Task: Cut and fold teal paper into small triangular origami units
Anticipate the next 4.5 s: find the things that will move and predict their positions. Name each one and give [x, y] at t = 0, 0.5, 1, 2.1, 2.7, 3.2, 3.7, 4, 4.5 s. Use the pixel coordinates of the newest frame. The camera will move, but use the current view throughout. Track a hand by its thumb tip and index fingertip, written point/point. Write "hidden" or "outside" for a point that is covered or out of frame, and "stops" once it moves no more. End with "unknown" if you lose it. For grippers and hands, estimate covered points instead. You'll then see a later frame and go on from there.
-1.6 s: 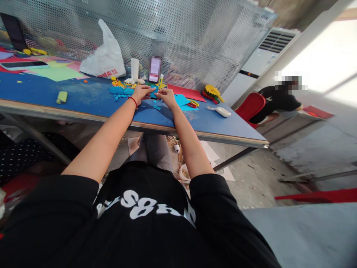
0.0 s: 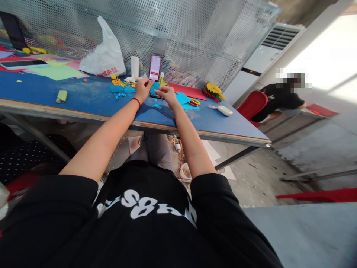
teal paper strip with creases: [155, 89] [155, 88] [155, 88] [156, 89] [163, 85] [163, 90] [160, 89] [160, 89] [160, 98]
left hand: [156, 80]/[149, 87] [157, 80]/[150, 86] [155, 78]/[151, 86] [158, 80]/[152, 87] [160, 81]/[158, 80] [162, 95]/[160, 97] [160, 88]/[159, 90] [161, 87]/[158, 89] [151, 92]/[154, 96]
right hand: [151, 89]/[158, 94] [151, 90]/[158, 93] [155, 86]/[157, 88] [157, 81]/[160, 89] [165, 79]/[166, 88] [166, 85]/[166, 91] [166, 83]/[167, 87] [162, 84]/[165, 89] [161, 97]/[163, 99]

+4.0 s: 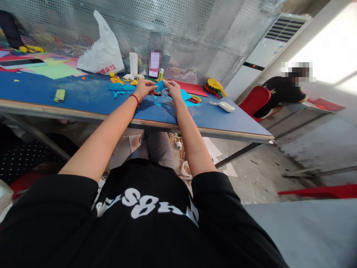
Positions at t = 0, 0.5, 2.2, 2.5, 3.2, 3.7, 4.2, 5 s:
teal paper strip with creases: [160, 86] [160, 96] [159, 112] [160, 115] [160, 115] [160, 115] [159, 113] [157, 109]
left hand: [161, 84]/[158, 87] [150, 90]/[153, 94] [149, 124]/[160, 115] [150, 126]/[160, 121] [152, 127]/[160, 121] [150, 128]/[160, 121] [149, 126]/[161, 120] [147, 123]/[164, 113]
right hand: [162, 81]/[165, 86] [160, 95]/[163, 97] [158, 108]/[162, 107] [159, 109]/[163, 107] [160, 107]/[163, 108] [161, 107]/[164, 110] [161, 108]/[155, 103] [162, 106]/[155, 100]

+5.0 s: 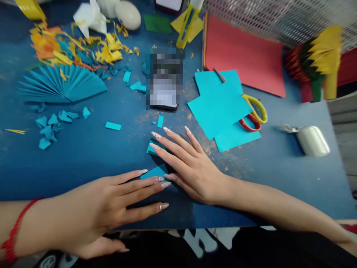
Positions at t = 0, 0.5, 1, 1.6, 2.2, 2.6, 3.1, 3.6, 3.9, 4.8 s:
teal paper strip with creases: [155, 176] [158, 172] [150, 184] [157, 164] [155, 154] [148, 144] [152, 163] [152, 151] [157, 159] [157, 143]
left hand: [126, 232]/[166, 208] [140, 235]/[176, 201] [117, 243]/[152, 221] [149, 170]/[150, 162] [163, 134]/[144, 152] [155, 124]/[134, 144] [162, 139]/[142, 158] [161, 138]/[158, 139] [159, 151]/[150, 161] [155, 134]/[140, 153]
right hand: [167, 174]/[151, 148] [173, 171]/[162, 139] [168, 192]/[156, 179] [169, 169]/[164, 169] [159, 142]/[163, 145] [162, 163]/[163, 164] [172, 155]/[159, 163] [164, 156]/[162, 156] [161, 155]/[160, 156] [164, 139]/[178, 135]

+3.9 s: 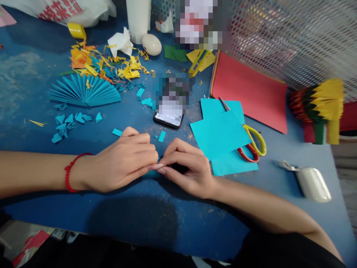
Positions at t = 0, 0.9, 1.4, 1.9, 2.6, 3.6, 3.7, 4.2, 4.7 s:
teal paper strip with creases: [153, 171] [155, 157] [153, 169] [157, 171] [155, 178] stops
left hand: [155, 165]/[145, 171] [155, 148]/[138, 162] [164, 184]/[145, 175] [161, 197]/[144, 180] [157, 196]/[141, 187] [152, 190]/[142, 184] [151, 188]/[141, 184] [151, 190]/[140, 186] [150, 191]/[140, 185]
right hand: [156, 169]/[155, 169] [163, 154]/[175, 153] [145, 191]/[162, 174] [147, 197]/[160, 178] [146, 204]/[156, 181] [142, 204]/[156, 180] stops

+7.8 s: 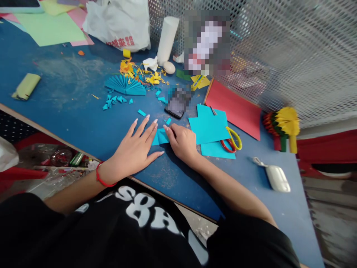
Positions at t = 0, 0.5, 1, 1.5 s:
teal paper strip with creases: [160, 137] [157, 137] [153, 136] [151, 135]
left hand: [162, 150]/[160, 127] [161, 162]/[159, 136] [145, 164]/[153, 140] [146, 140]/[145, 140]
right hand: [165, 127]/[169, 136] [166, 133]/[169, 139] [158, 146]/[160, 134] [155, 139]/[155, 136]

